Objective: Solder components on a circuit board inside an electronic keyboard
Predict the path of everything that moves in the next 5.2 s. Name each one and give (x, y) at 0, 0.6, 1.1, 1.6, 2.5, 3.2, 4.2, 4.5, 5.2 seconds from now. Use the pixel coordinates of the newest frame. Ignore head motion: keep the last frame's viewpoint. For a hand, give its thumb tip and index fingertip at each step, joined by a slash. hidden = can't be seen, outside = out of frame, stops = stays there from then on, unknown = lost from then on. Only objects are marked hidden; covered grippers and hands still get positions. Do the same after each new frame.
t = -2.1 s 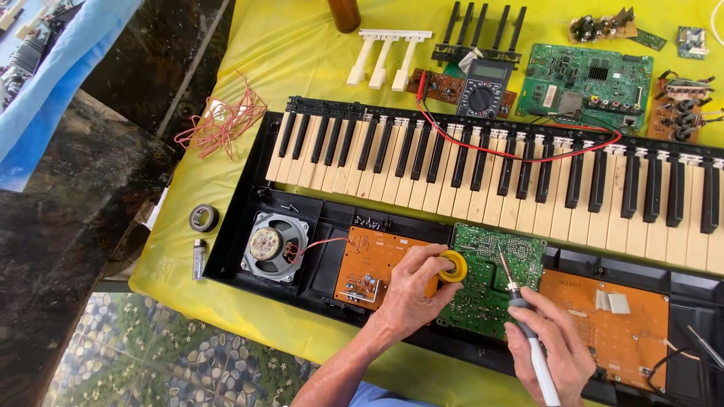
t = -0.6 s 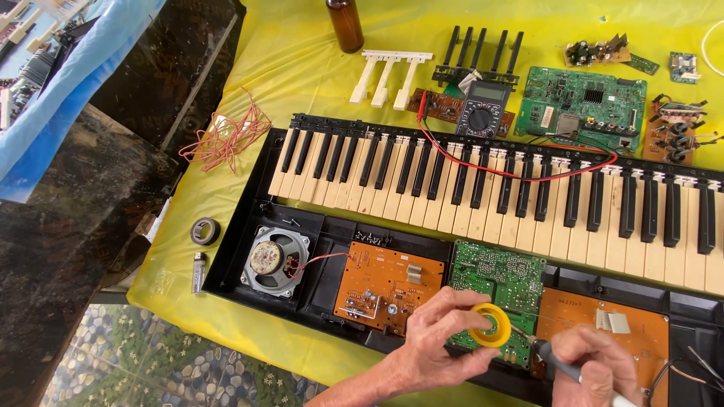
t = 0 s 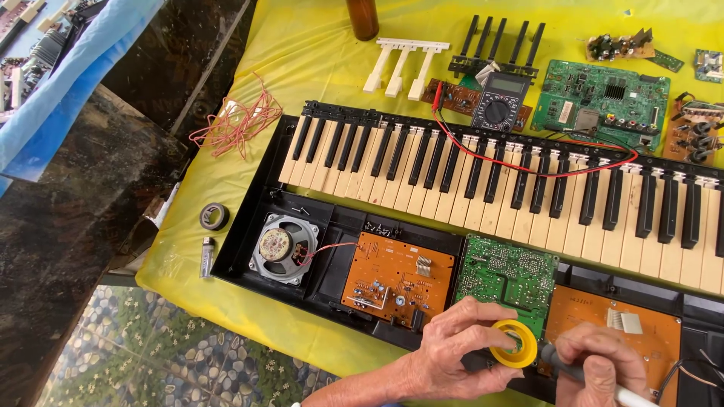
yellow solder wire spool: (512, 344) (521, 352) (524, 362) (520, 357) (524, 356) (525, 358) (524, 360) (507, 344) (469, 296)
white and grey soldering iron: (594, 382) (596, 379) (599, 376) (599, 378) (604, 380) (603, 381) (613, 385) (620, 384) (668, 368)
left hand: (522, 368)/(511, 345) (532, 377)/(516, 353) (530, 398)/(519, 364) (525, 391)/(516, 357) (528, 386)/(521, 356) (529, 387)/(522, 358) (528, 386)/(521, 358) (512, 368)/(504, 344) (476, 312)/(468, 301)
right hand: (598, 359)/(586, 343) (601, 353)/(597, 348) (609, 352)/(606, 350) (616, 354)/(610, 352) (625, 357)/(617, 357) (626, 359)/(619, 359) (627, 356)/(620, 370) (644, 351)/(638, 366) (662, 340)/(636, 344)

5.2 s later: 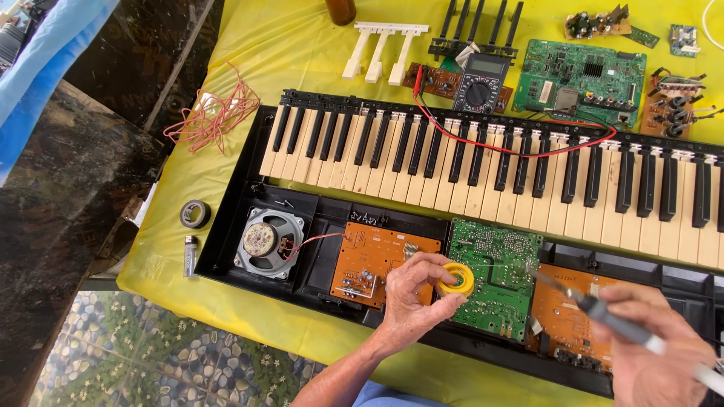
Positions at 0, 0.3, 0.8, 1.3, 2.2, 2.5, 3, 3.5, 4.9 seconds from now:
yellow solder wire spool: (455, 280) (450, 279) (443, 275) (434, 264) (404, 258) (196, 225) (455, 230) (430, 229) (450, 226)
white and grey soldering iron: (647, 338) (620, 322) (540, 315) (529, 305) (529, 316) (537, 313) (555, 302) (552, 303) (581, 305)
left hand: (462, 296)/(454, 284) (460, 293)/(449, 281) (455, 289)/(444, 279) (443, 276)/(434, 269) (413, 269)/(388, 245) (204, 223)/(149, 212) (455, 243)/(455, 236) (435, 245)/(430, 230) (458, 242)/(456, 225)
right hand: (641, 312)/(617, 317) (563, 289)/(587, 286) (504, 284)/(502, 272) (501, 274)/(498, 269) (493, 283)/(497, 279) (501, 280)/(502, 272) (518, 268)/(526, 268) (521, 266)/(523, 271) (537, 259)/(541, 272)

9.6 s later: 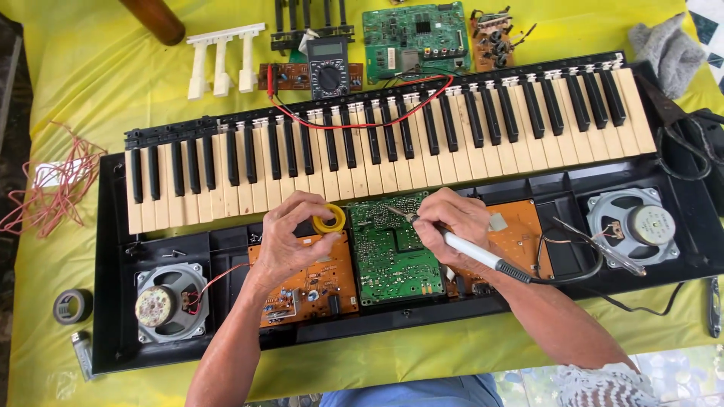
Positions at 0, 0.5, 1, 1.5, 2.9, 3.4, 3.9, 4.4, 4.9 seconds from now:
yellow solder wire spool: (328, 218) (331, 218) (333, 218) (331, 222) (328, 230) stops
left hand: (339, 231)/(333, 218) (342, 228)/(334, 217) (343, 229)/(335, 218) (344, 233)/(335, 221) (335, 245)/(332, 230) stops

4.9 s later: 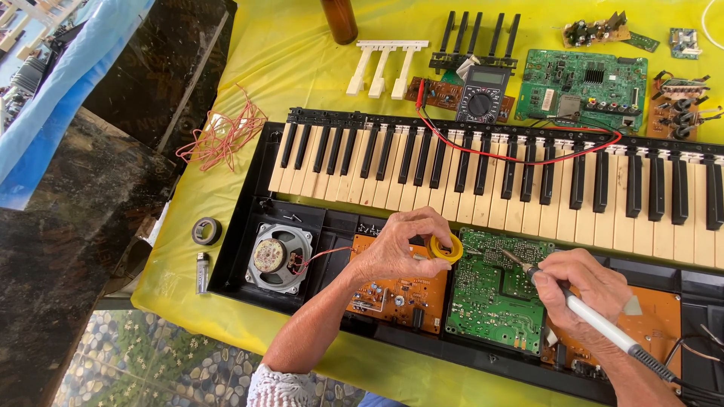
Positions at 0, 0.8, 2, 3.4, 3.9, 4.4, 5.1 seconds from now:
yellow solder wire spool: (446, 248) (444, 246) (443, 245) (443, 243) (443, 242) (437, 227) (468, 288)
white and grey soldering iron: (579, 308) (580, 308) (582, 308) (588, 308) (586, 307) (631, 275) (651, 278)
left hand: (449, 262)/(450, 247) (447, 260)/(450, 247) (447, 256)/(448, 246) (447, 255)/(448, 244) (447, 255)/(448, 243) (442, 242)/(439, 213) (469, 301)/(477, 274)
right hand: (539, 271)/(541, 277) (542, 269)/(544, 276) (542, 270)/(543, 275) (544, 270)/(546, 274) (545, 268)/(546, 274) (566, 248)/(559, 253) (576, 254)/(581, 255)

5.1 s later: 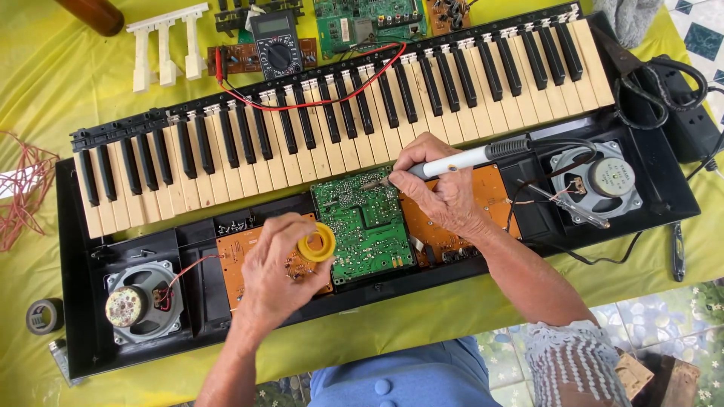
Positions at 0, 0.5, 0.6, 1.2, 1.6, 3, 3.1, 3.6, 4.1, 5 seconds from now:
yellow solder wire spool: (317, 242) (354, 233) (353, 230) (356, 227) (350, 228) (149, 298) (136, 316) (285, 264) (318, 247) (331, 235)
white and grey soldering iron: (446, 164) (434, 172) (432, 174) (428, 178) (429, 177) (452, 221) (469, 214) (469, 209) (423, 241) (422, 237)
left hand: (328, 252)/(315, 226) (366, 243)/(347, 216) (365, 239)/(346, 211) (366, 235)/(348, 210) (363, 238)/(341, 213) (161, 285)/(77, 306) (149, 314)/(71, 323) (305, 269)/(267, 250) (333, 255)/(302, 232) (343, 241)/(326, 225)
right hand: (387, 169)/(393, 167) (391, 168)/(398, 171) (389, 172)/(397, 176) (387, 173)/(397, 178) (387, 174)/(396, 179) (404, 216)/(407, 203) (417, 210)/(423, 198) (431, 205)/(432, 192) (387, 235)/(388, 220) (388, 230)/(389, 214)

